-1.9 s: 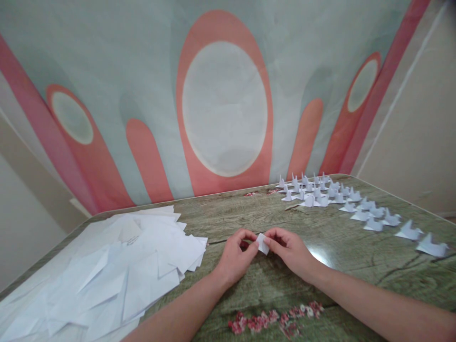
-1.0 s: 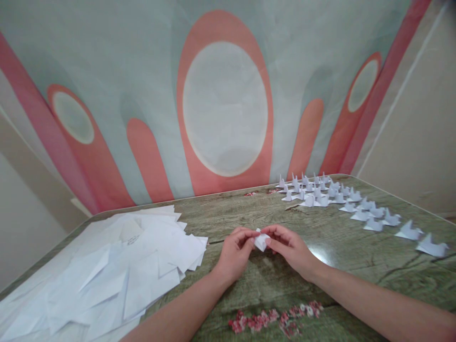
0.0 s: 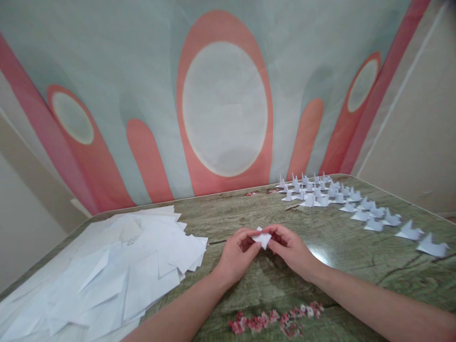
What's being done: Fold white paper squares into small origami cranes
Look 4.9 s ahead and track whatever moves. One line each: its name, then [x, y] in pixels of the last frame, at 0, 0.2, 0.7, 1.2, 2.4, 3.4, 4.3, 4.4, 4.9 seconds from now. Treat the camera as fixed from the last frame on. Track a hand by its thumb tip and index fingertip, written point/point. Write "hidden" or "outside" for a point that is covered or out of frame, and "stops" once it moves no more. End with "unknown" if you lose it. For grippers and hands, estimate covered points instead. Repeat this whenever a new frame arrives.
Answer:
left hand: [262, 245]/[262, 236] [266, 250]/[263, 234] [261, 249]/[262, 234] [253, 242]/[258, 231] [253, 243]/[258, 233] [256, 245]/[261, 235] [267, 247]/[267, 234] [266, 246]/[267, 235] [262, 244]/[262, 233]

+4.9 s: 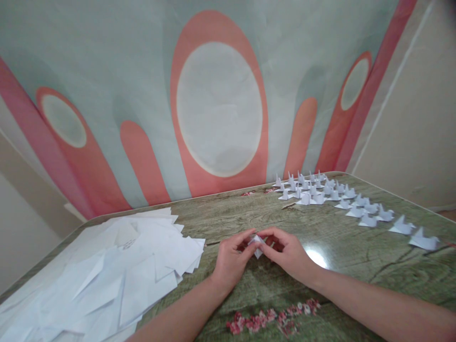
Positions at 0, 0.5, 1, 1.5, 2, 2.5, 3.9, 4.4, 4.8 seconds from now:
small folded white paper: [257, 245] [259, 249] [259, 251] [258, 256] [258, 256] [259, 258] [261, 262] stops
left hand: [258, 244]/[258, 233] [258, 245]/[263, 238] [258, 246]/[263, 240] [257, 249]/[261, 244] [257, 249]/[260, 248] [258, 250]/[262, 251] [266, 274]/[262, 257] [273, 285]/[262, 255] [271, 287]/[262, 253]
right hand: [260, 245]/[257, 239] [261, 245]/[255, 244] [262, 246]/[254, 247] [262, 248]/[257, 249] [263, 249]/[259, 252] [263, 250]/[262, 254] [267, 257]/[261, 258] [266, 262]/[265, 264] [267, 272]/[268, 275]

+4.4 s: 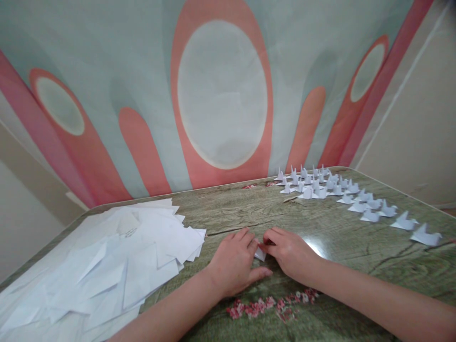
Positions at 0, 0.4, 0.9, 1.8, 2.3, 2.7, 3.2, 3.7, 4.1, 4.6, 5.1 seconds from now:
small folded white paper: [260, 254] [259, 252] [260, 247] [257, 243] [260, 246] [259, 245] [261, 244] stops
left hand: [272, 274]/[262, 246] [271, 276]/[262, 244] [260, 262]/[262, 238] [262, 254]/[260, 234] [253, 243]/[253, 245] [252, 241]/[252, 245] [254, 247]/[256, 245] [256, 243]/[256, 243] [257, 242]/[258, 241] stops
right hand: [266, 253]/[265, 254] [267, 262]/[268, 265] [270, 242]/[262, 244] [264, 239]/[261, 241] [266, 239]/[264, 241] [264, 240]/[262, 239] [264, 240]/[261, 240] stops

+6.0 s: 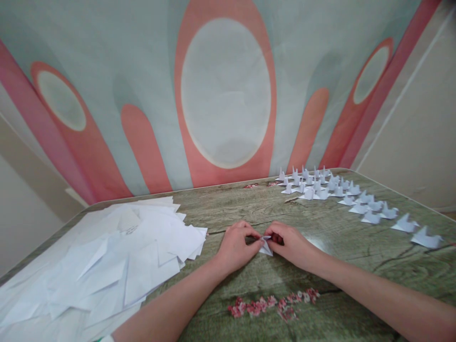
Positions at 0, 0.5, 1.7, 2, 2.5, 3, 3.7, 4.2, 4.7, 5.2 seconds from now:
left hand: [262, 242]/[263, 241] [259, 244]/[262, 239] [258, 242]/[263, 242] [259, 242]/[260, 245] [259, 246]/[255, 246] [258, 245]/[255, 246] [260, 246]/[258, 247] [259, 250]/[257, 251] [257, 257]/[262, 251] [256, 264]/[266, 255]

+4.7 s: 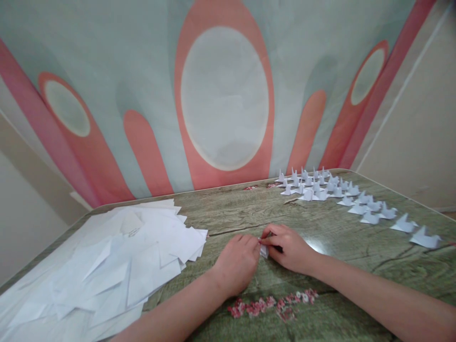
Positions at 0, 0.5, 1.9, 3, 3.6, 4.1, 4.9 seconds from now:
small folded white paper: [263, 250] [264, 252] [262, 260] [257, 271] [257, 261] stops
left hand: [256, 258]/[261, 252] [256, 265]/[266, 256] [256, 295]/[270, 274] [249, 274]/[257, 275] [259, 279]/[262, 273] [256, 279]/[262, 273] [255, 278]/[262, 269]
right hand: [269, 248]/[259, 248] [270, 248]/[260, 250] [267, 258]/[267, 257] [269, 273]/[259, 275] [266, 269]/[262, 273] [270, 256]/[268, 254] [270, 260]/[272, 265]

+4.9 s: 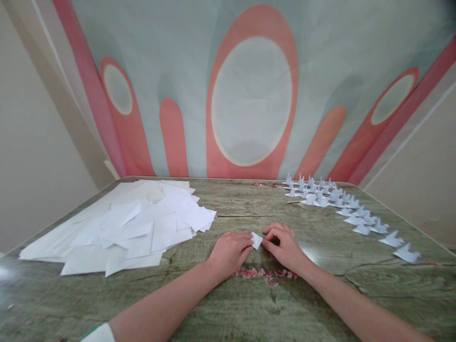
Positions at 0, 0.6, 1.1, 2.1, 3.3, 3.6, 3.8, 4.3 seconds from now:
right hand: [266, 241]/[267, 245] [266, 241]/[267, 245] [266, 241]/[267, 245] [263, 251]/[260, 234] [265, 245]/[259, 236] [263, 244]/[259, 236] [264, 244]/[260, 237] [258, 247]/[257, 240]

